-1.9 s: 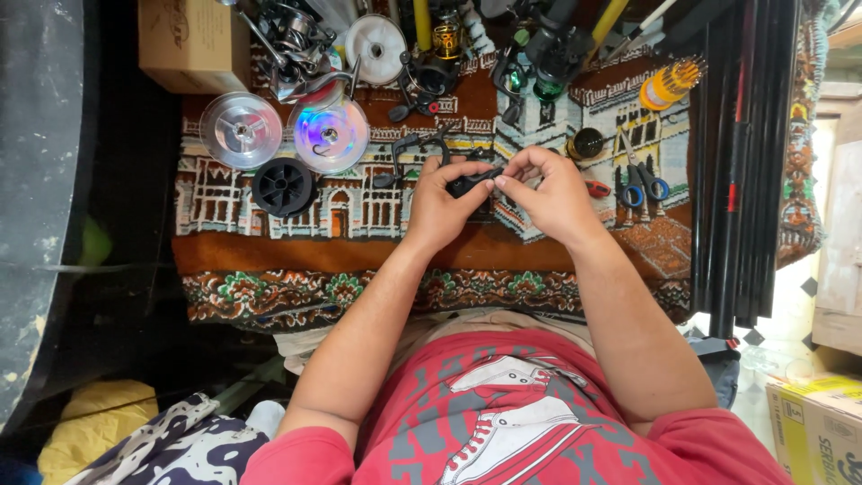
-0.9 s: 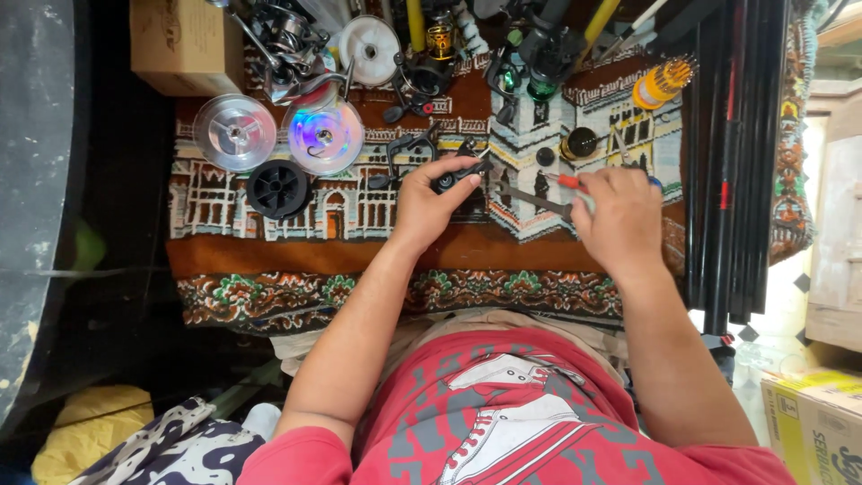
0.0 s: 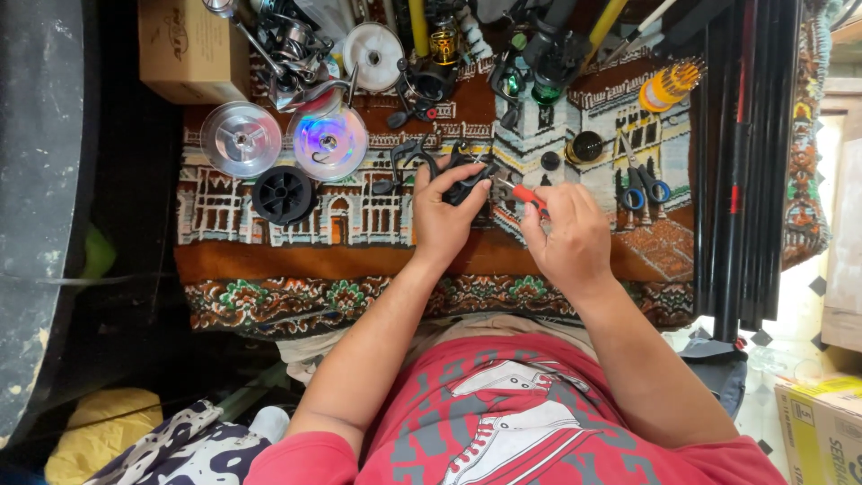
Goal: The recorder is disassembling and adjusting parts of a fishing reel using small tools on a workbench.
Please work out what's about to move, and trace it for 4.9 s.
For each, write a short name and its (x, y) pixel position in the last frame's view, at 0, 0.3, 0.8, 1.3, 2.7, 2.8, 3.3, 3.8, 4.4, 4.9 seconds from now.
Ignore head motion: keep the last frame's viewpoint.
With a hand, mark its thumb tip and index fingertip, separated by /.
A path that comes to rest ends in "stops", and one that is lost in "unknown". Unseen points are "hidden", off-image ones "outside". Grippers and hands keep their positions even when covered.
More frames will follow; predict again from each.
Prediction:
right hand: (527, 203)/(532, 193) (523, 201)/(530, 194) (517, 201)/(524, 189) (524, 210)/(534, 189) (515, 215)/(534, 184) (523, 210)/(536, 189) (524, 197)/(546, 201) (519, 214)/(539, 184) (525, 199)/(541, 198) (519, 206)/(541, 184)

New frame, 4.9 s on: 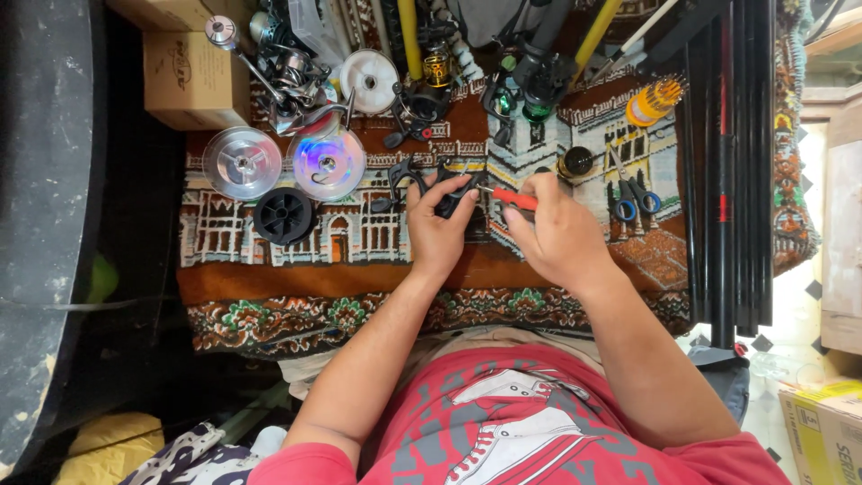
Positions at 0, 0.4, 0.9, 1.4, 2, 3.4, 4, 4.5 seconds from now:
right hand: (506, 215)/(528, 193) (515, 213)/(532, 189) (515, 202)/(527, 194) (512, 207)/(530, 203) (512, 205)/(519, 216) (508, 206)/(502, 214) stops

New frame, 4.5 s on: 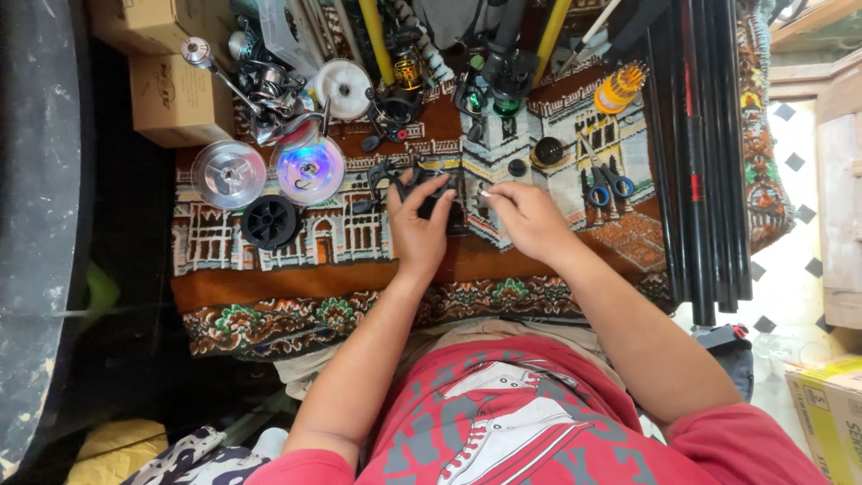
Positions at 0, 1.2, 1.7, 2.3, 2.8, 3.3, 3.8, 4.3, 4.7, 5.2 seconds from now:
red-handled screwdriver: (489, 195) (548, 181) stops
gold and black reel spool: (547, 152) (544, 152) (542, 160) (521, 166) (480, 186) (473, 180) (468, 179) (476, 191) stops
left hand: (452, 193)/(445, 176) (408, 185)/(424, 172) (436, 198)/(429, 183) (459, 202)/(446, 182) (448, 197)/(442, 187) (453, 191)/(443, 187) (453, 190)/(444, 189) (451, 192)/(449, 188) stops
right hand: (490, 201)/(480, 202) (533, 167)/(548, 129) (529, 171)/(543, 139) (516, 180)/(529, 148) (479, 198)/(478, 168) (479, 194)/(477, 165) (484, 190)/(476, 160) (486, 199)/(482, 172) (493, 205)/(486, 174) (491, 210)/(488, 175)

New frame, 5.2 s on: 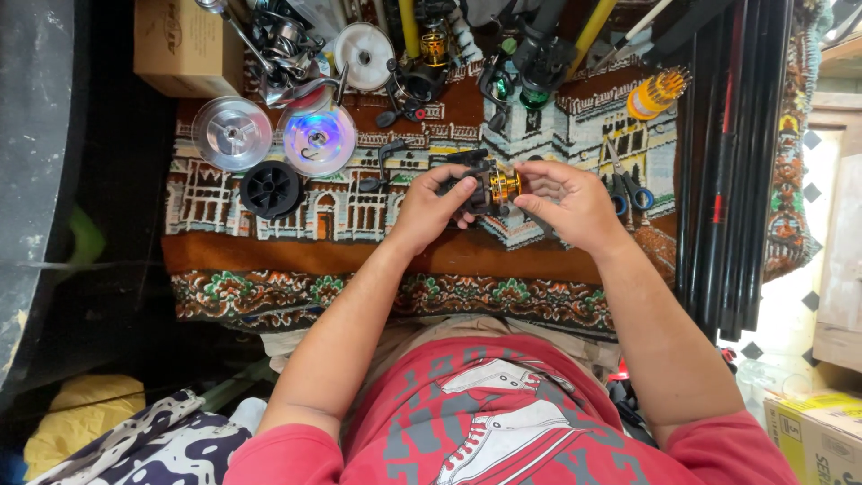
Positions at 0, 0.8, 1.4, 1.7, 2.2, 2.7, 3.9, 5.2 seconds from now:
black fishing reel body: (465, 190) (463, 191) (467, 195) (468, 201) (463, 199) (462, 198) (447, 189) (452, 189)
gold and black reel spool: (504, 185) (498, 191) (502, 193) (501, 197) (498, 195) (497, 193) (476, 187) (484, 189)
left hand: (470, 180)/(473, 176) (484, 199)/(478, 179) (490, 207)/(482, 184) (498, 219)/(485, 184) (498, 217)/(480, 182) (495, 216)/(478, 182) (457, 197)/(455, 175) (470, 198)/(463, 171)
right hand: (517, 204)/(518, 167) (510, 201)/(508, 180) (516, 209)/(506, 180) (514, 184)/(524, 212) (517, 197)/(508, 167) (513, 203)/(508, 175) (535, 176)/(538, 165) (555, 171)/(542, 154)

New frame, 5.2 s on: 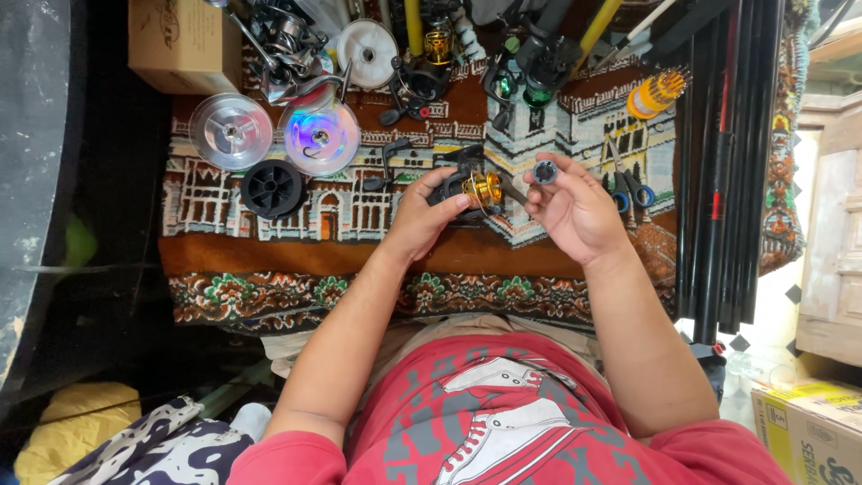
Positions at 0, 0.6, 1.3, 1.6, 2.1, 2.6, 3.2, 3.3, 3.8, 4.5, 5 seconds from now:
black fishing reel body: (453, 189) (454, 188) (469, 195) stops
gold and black reel spool: (485, 189) (487, 188) (507, 191) stops
small round black drag knob: (544, 171) (551, 170) (566, 110) (571, 62) (543, 78) (548, 83) (563, 64) (565, 64) (570, 68) (562, 76) (552, 69)
left hand: (471, 198)/(463, 171) (472, 199)/(464, 171) (500, 214)/(483, 175) stops
right hand: (556, 171)/(543, 154) (561, 168)/(548, 153) (571, 115)/(559, 97) (574, 70)/(561, 53) (544, 87)/(533, 69) (548, 95)/(547, 70) (562, 66)/(549, 53) (565, 67)/(550, 59) (570, 69)/(554, 65) (562, 78)/(548, 76) (563, 72)/(533, 55)

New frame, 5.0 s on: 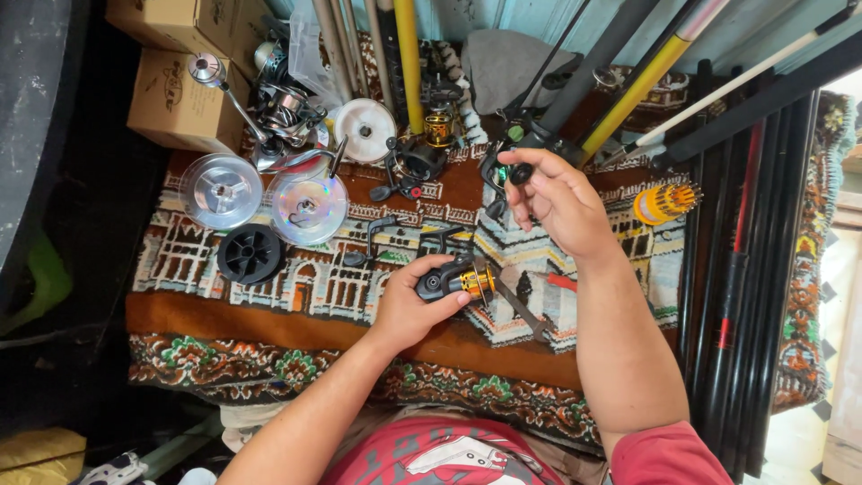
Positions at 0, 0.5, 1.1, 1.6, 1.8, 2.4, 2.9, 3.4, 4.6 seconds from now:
small round black drag knob: (521, 174) (531, 172) (526, 170) (530, 168) (530, 169) (526, 171) (541, 171) (545, 168) (527, 164)
right hand: (534, 175)/(506, 155) (536, 175)/(518, 159) (542, 166)/(514, 157) (532, 173)/(507, 146) (531, 178)/(504, 143) (531, 180)/(502, 151) (543, 170)/(522, 166) (545, 167)/(526, 164) (543, 173)/(519, 145)

